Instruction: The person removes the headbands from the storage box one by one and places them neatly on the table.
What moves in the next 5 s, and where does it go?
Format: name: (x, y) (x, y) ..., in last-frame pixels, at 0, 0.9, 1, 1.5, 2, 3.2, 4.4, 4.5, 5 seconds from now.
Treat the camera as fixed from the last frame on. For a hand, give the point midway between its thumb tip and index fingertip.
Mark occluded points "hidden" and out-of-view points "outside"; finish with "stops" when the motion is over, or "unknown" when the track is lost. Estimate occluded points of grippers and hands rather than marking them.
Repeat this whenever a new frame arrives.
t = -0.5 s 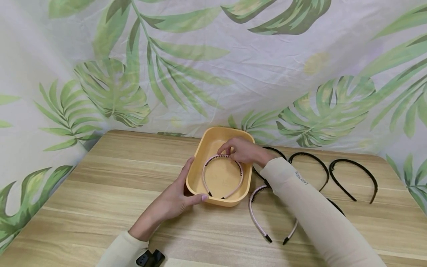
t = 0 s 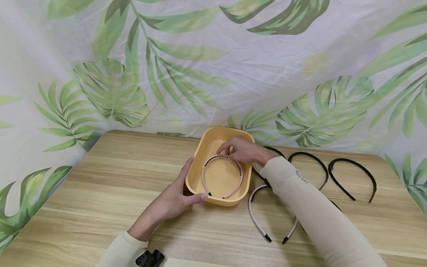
pink toothed headband with black tips: (222, 175) (221, 176) (220, 176) (221, 174) (222, 173) (226, 166) (255, 173) (258, 174) (275, 182)
right hand: (217, 155) (215, 155) (215, 155) (214, 153) (215, 150) (221, 142) (247, 146) (250, 147) (264, 155)

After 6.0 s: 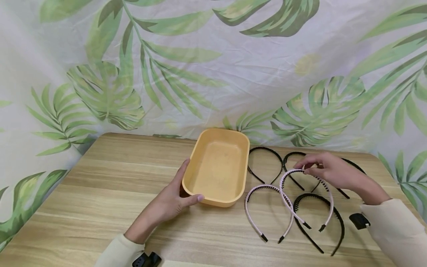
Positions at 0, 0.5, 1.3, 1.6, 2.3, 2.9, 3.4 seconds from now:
pink toothed headband with black tips: (306, 197) (330, 205) (361, 222) (368, 225) (375, 230) stops
right hand: (290, 168) (310, 174) (338, 190) (343, 194) (350, 200) stops

